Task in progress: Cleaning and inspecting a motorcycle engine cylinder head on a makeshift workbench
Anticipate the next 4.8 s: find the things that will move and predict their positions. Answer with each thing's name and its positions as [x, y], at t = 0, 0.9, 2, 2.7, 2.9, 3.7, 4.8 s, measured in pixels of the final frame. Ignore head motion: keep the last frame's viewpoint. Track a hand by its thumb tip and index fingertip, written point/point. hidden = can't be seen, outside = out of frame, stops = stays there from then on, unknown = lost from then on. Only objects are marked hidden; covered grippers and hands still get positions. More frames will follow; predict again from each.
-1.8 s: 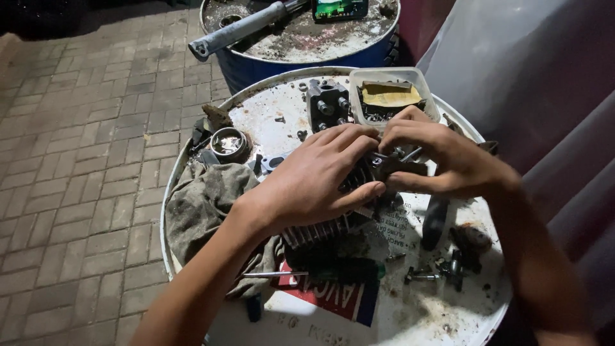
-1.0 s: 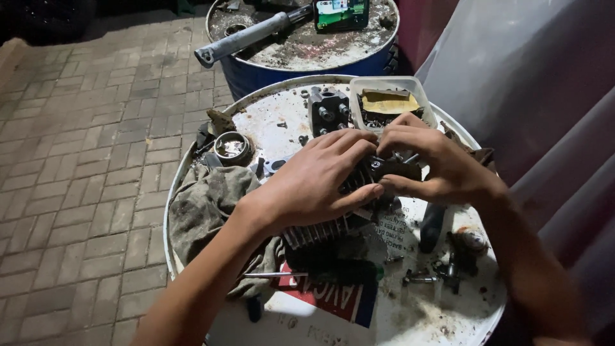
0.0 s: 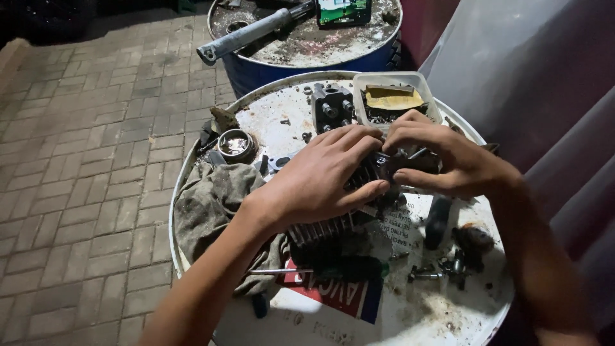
left hand: [389, 188]/[386, 145] [389, 203]/[387, 138] stops

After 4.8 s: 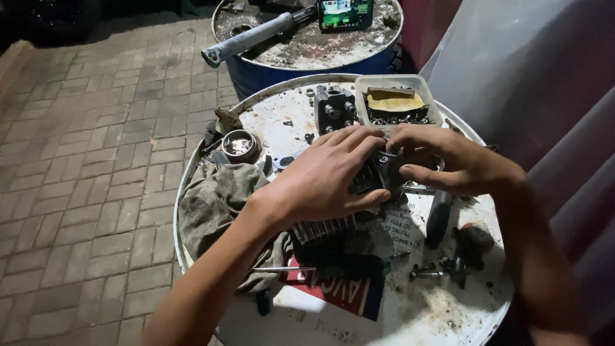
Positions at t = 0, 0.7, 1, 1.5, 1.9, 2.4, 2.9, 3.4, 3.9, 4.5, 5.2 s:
right hand: [401, 174]/[383, 153] [396, 179]/[382, 157] [394, 180]/[382, 160] [402, 175]/[384, 154] [400, 180]/[384, 159] [393, 181]/[381, 162] [398, 182]/[379, 160] [400, 180]/[381, 158] [391, 184]/[382, 161] [395, 184]/[381, 161] [394, 190]/[379, 161]

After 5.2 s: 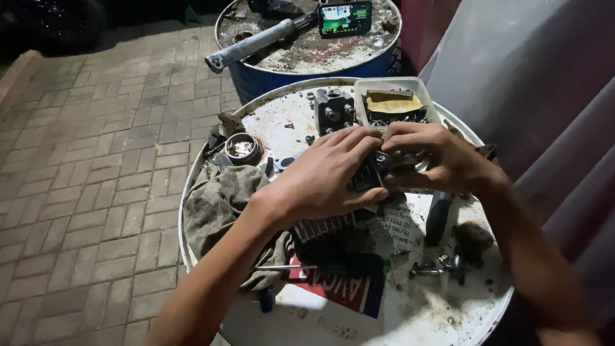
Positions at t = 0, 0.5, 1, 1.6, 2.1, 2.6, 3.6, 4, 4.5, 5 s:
thin metal scraper tool: [397, 159] [396, 157] [397, 158] [398, 159] [396, 158] [396, 157] [411, 162] [404, 160] stops
right hand: [391, 188]/[376, 160] [392, 185]/[377, 161] [394, 179]/[375, 160] [389, 182]/[376, 160] [388, 182]/[380, 158] [394, 176]/[379, 155] [396, 178]/[403, 164] [394, 176]/[398, 160] [389, 179]/[387, 164] [388, 180]/[388, 166]

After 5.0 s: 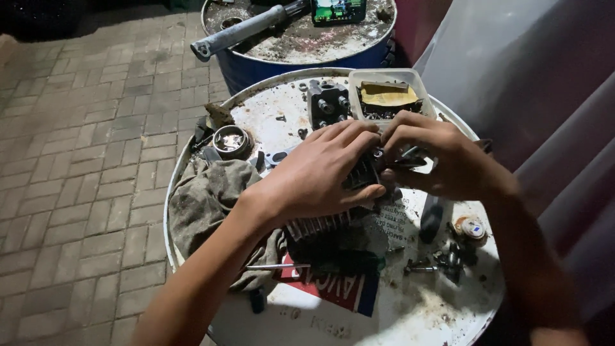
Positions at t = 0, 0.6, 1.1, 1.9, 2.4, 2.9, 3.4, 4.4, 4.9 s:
right hand: [385, 176]/[386, 161] [387, 173]/[385, 151] [384, 179]/[377, 147] [388, 177]/[377, 145] [392, 172]/[379, 143] [386, 170]/[377, 141] [390, 168]/[376, 141] [391, 164]/[379, 144] [388, 162]/[377, 144]

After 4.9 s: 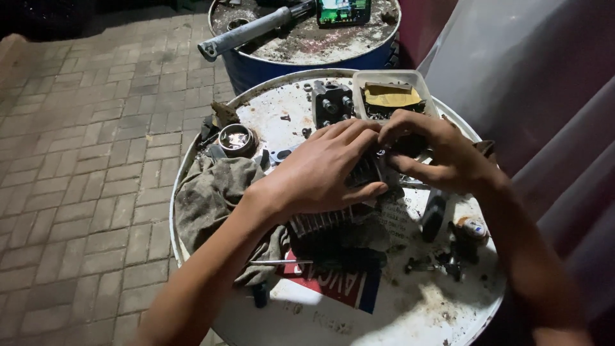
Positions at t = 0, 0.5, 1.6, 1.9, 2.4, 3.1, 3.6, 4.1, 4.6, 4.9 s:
right hand: [390, 161]/[381, 143] [397, 164]/[381, 143] [396, 167]/[386, 148] [389, 167]/[388, 148] [396, 161]/[403, 151] [394, 164]/[399, 157] [393, 168]/[399, 159] [393, 167]/[399, 158] [394, 169]/[403, 161] [391, 163]/[401, 156]

